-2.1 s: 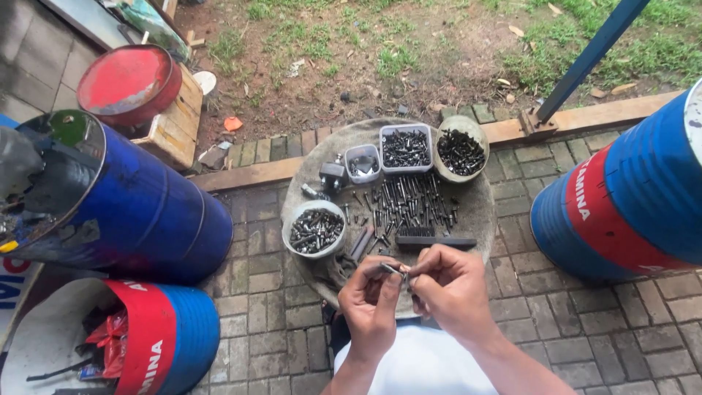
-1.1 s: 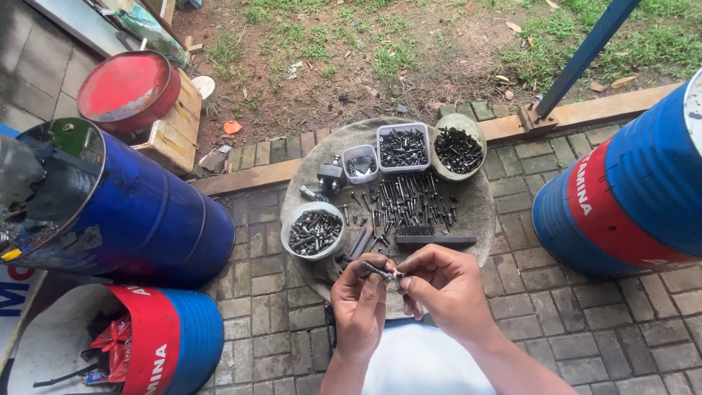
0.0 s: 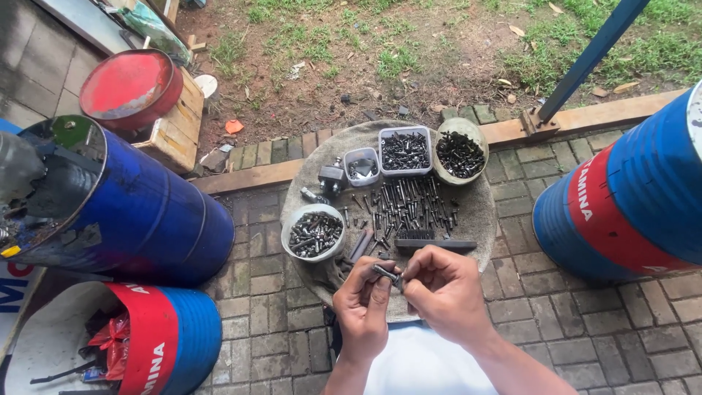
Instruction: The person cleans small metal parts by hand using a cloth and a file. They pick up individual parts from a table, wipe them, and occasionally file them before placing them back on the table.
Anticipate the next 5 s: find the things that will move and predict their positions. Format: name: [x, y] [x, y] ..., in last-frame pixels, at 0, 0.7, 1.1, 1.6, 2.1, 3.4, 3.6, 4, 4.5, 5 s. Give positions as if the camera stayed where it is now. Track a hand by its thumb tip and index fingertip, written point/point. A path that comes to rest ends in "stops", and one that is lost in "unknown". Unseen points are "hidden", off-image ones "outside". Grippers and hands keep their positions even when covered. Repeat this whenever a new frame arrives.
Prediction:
dark steel bolt: [387, 274] [391, 276] [388, 277] [374, 273] [380, 277] [343, 272] [336, 276] [349, 272] [358, 274] [371, 266]
black wire brush: [434, 242] [434, 242] [434, 242] [434, 242] [434, 242] [434, 242] [423, 239] [423, 238] [427, 215] [416, 232]
left hand: [385, 279]/[394, 267] [388, 281]/[397, 270] [386, 282]/[394, 271] [370, 280]/[378, 273] [380, 283]/[389, 275] [346, 273]/[344, 268] [344, 277]/[342, 272] [354, 280]/[347, 273] [365, 280]/[361, 271] [371, 269]/[375, 263]
right hand: [407, 282]/[408, 284] [414, 278]/[412, 278] [409, 271]/[411, 274] [397, 282]/[405, 282] [399, 281]/[402, 283] [404, 259]/[407, 248] [421, 255]/[425, 227] [425, 252]/[446, 244] [428, 227]/[438, 241] [429, 253]/[434, 249]

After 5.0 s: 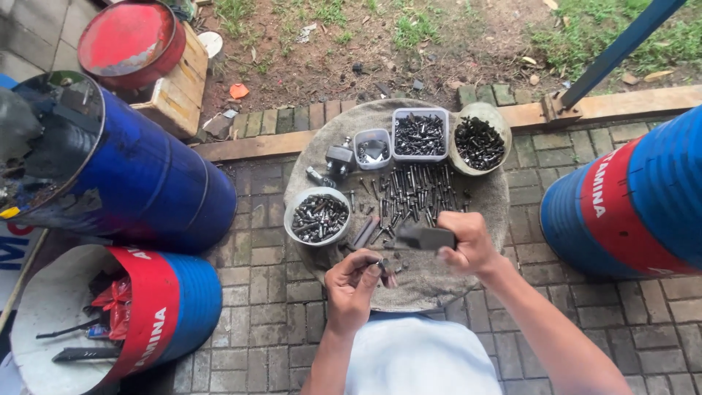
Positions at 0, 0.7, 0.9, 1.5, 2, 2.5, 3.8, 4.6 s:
dark steel bolt: [380, 266] [391, 268] [392, 265] [362, 261] [374, 266] [369, 276] [317, 264] [310, 286]
black wire brush: [434, 238] [434, 279] [441, 245] [421, 254] [423, 267] stops
thin metal pin: hidden hidden hidden [426, 235] [426, 221] [395, 265] [326, 264] [317, 286]
left hand: [380, 270]/[384, 262] [395, 272]/[401, 267] [387, 270]/[397, 266] [360, 267]/[362, 262] [376, 272]/[375, 265] [369, 285]/[365, 275] [316, 274]/[311, 267] [304, 293]/[301, 283]
right hand: [442, 255]/[446, 247] [450, 297]/[447, 260] [450, 258]/[453, 238] [414, 266]/[432, 254] [423, 235]/[426, 238] [400, 275]/[410, 268] [333, 273]/[339, 265] [330, 290]/[331, 282]

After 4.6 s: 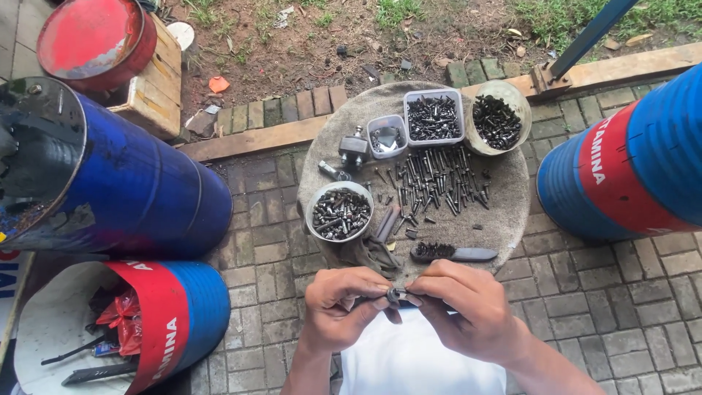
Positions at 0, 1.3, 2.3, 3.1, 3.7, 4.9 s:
dark steel bolt: [392, 294] [391, 239] [397, 246] [389, 264] [388, 266] [383, 240]
thin metal pin: [407, 295] [410, 241] [413, 250] [405, 265] [402, 266] hidden
left hand: [387, 302]/[384, 293] [395, 244]/[391, 236] [398, 249]/[398, 242] [382, 267]/[390, 265] [380, 266]/[381, 280] [388, 244]/[387, 237]
right hand: [413, 296]/[412, 287] [410, 245]/[406, 246] [421, 257]/[420, 247] [409, 276]/[408, 267] [405, 273]/[402, 266] [434, 237]/[447, 225]

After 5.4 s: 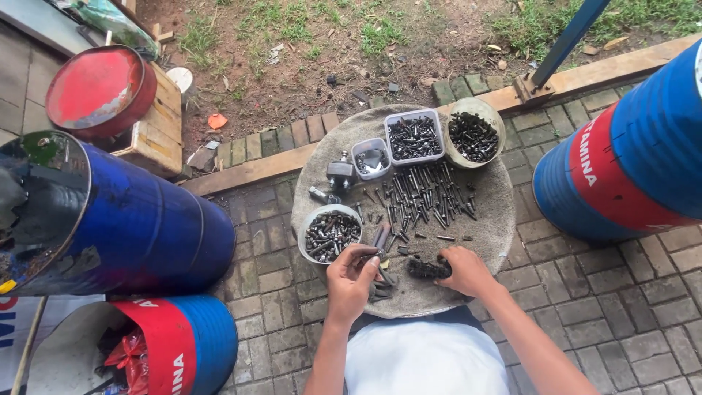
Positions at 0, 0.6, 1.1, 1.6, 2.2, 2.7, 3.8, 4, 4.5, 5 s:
dark steel bolt: [374, 255] [380, 264] [390, 255] [401, 237] [375, 252] [378, 252] [400, 258] [403, 267] [369, 269] [366, 281]
black wire brush: [438, 270] [431, 254] [435, 249] [441, 219] [450, 233] stops
dirty gray rag: [382, 286] [382, 286] [382, 286] [382, 286] [382, 286] [398, 267] [413, 272] [415, 278] [389, 289] [404, 287]
left hand: [376, 258]/[376, 252] [383, 269]/[384, 265] [392, 259]/[392, 255] [403, 233]/[402, 232] [376, 248]/[373, 243] [376, 257]/[373, 251] [412, 269]/[409, 268] [411, 273]/[409, 278] [378, 267]/[376, 260] [372, 282]/[371, 277]
right hand: [436, 284]/[441, 261] [454, 253]/[438, 258] [455, 246]/[423, 237] [458, 210]/[441, 229] [406, 259]/[412, 255] [395, 252]/[392, 256] [407, 262]/[409, 261] [412, 247]/[409, 251] [378, 284]/[376, 280] [412, 253]/[410, 247]

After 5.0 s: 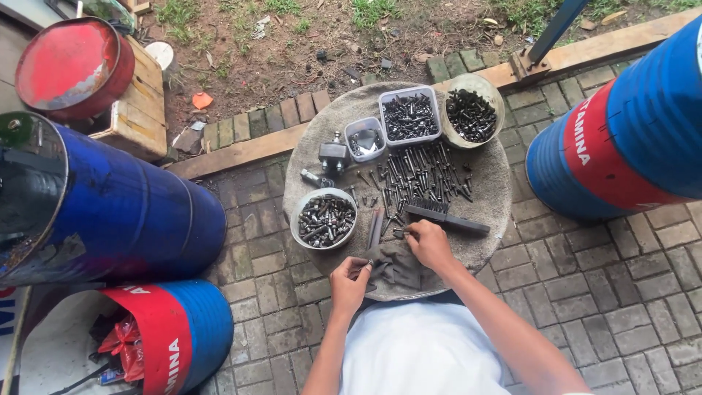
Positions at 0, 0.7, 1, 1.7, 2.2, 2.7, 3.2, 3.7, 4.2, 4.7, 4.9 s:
dark steel bolt: [363, 267] [376, 260] [378, 255] [405, 228] [454, 218] [467, 228] [496, 245] [492, 243] [484, 231] [495, 229] [497, 230]
small sandpaper scrap: [423, 253] [423, 250] [423, 248] [420, 233] [470, 220] [484, 232] [516, 243] [519, 239] [516, 232] stops
left hand: [368, 267]/[367, 262] [384, 261]/[382, 258] [387, 256]/[384, 254] [411, 234]/[403, 223] [457, 223]/[450, 212] [480, 230]/[476, 227] [506, 249]/[503, 241] [505, 248]/[502, 238] [498, 236]/[494, 227] [516, 233]/[505, 226] [517, 232]/[507, 226]
right hand: [409, 237]/[407, 231] [427, 244]/[424, 233] [423, 251]/[421, 245] [419, 238]/[414, 232] [468, 225]/[461, 215] [482, 240]/[474, 227] [510, 243]/[501, 240] [511, 238]/[501, 235] [511, 238]/[501, 231] [506, 226]/[508, 225] [507, 224]/[511, 226]

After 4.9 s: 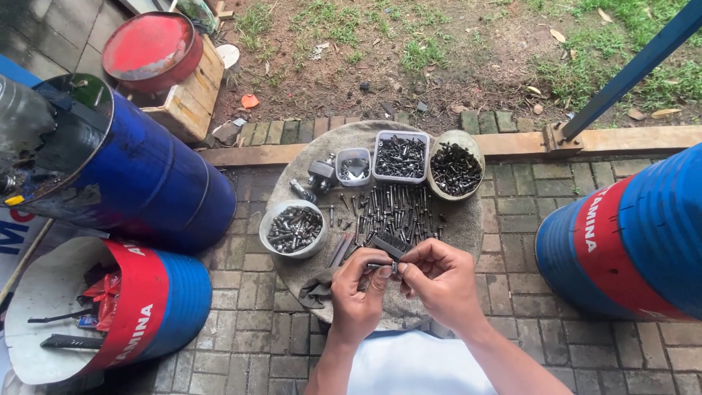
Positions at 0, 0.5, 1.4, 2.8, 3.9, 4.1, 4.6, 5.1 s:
dark steel bolt: [383, 266] [374, 267] [373, 273] [380, 275] [397, 270] [397, 271] [400, 276] [391, 271]
small sandpaper scrap: [397, 268] [389, 268] [388, 274] [395, 280] [411, 273] stops
left hand: [388, 270]/[391, 264] [378, 271]/[382, 265] [378, 277]/[381, 272] [387, 277]/[390, 277] [405, 271]/[408, 276] [407, 272]/[407, 275] [408, 276]/[409, 281] [400, 269]/[400, 274]
right hand: [398, 265]/[402, 267] [392, 266]/[394, 267] [391, 270]/[393, 271] [398, 278]/[404, 280] [417, 269]/[421, 272] [419, 269]/[422, 273] [418, 275]/[423, 279] [415, 283]/[413, 270]

